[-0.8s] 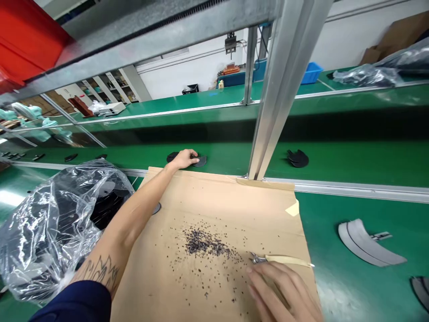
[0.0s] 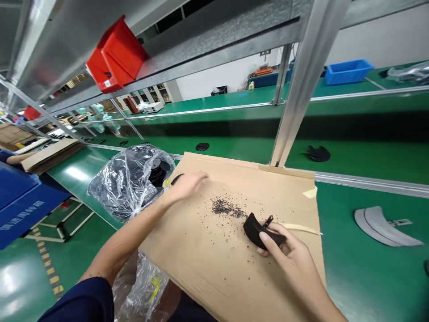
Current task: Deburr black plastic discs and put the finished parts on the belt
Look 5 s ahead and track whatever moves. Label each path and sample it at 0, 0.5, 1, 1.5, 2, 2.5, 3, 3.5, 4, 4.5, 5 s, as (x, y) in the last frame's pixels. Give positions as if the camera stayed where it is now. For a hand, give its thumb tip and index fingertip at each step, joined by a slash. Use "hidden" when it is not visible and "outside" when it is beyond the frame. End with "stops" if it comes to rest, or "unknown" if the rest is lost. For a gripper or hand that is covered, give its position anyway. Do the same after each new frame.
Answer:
curved black plastic part with stem: (260, 234) (261, 231) (262, 233) (258, 236) (253, 228) (250, 231) (243, 225) hidden hidden hidden hidden
flat black plastic disc: (176, 179) (190, 169) (238, 207) (250, 233) (251, 236) (248, 241) (241, 232) (235, 216) (238, 227) (237, 230) (241, 224)
cream-handled cutting nippers: (290, 227) (290, 227) (290, 227) (290, 227) (290, 227) (290, 227) (290, 227) (278, 226) (269, 241) (266, 245) (269, 241)
left hand: (205, 183)/(210, 182) (195, 172)/(192, 167) (238, 205)/(238, 196) (248, 228)/(255, 215) (252, 242)/(257, 222) (249, 243)/(260, 233) (249, 235)/(254, 230) (237, 210)/(238, 208) (243, 230)/(247, 224) (243, 235)/(247, 229) (240, 226)/(237, 218)
right hand: (261, 229)/(258, 225) (260, 231)/(260, 221) (260, 234)/(257, 226) (253, 237)/(253, 247) (256, 242)/(247, 234) (259, 248)/(247, 238) (255, 246)/(249, 227) (279, 229)/(276, 221) (260, 240)/(260, 225) (263, 241)/(258, 233) (261, 238)/(261, 226)

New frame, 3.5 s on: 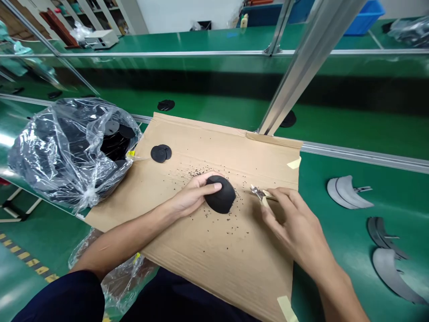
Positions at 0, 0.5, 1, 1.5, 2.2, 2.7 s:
flat black plastic disc: (220, 194) (224, 208) (222, 212) (230, 205) (227, 215) (227, 217)
cream-handled cutting nippers: (265, 199) (256, 218) (253, 222) (259, 219) (252, 223) (250, 220)
left hand: (222, 186)/(223, 182) (228, 209)/(233, 201) (229, 215)/(232, 206) (225, 206)/(222, 195) (224, 214)/(217, 202) (225, 218)/(218, 207)
right hand: (266, 204)/(262, 194) (246, 218)/(248, 204) (249, 219)/(245, 211) (248, 215)/(248, 203) (244, 216)/(245, 207) (244, 215)/(244, 208)

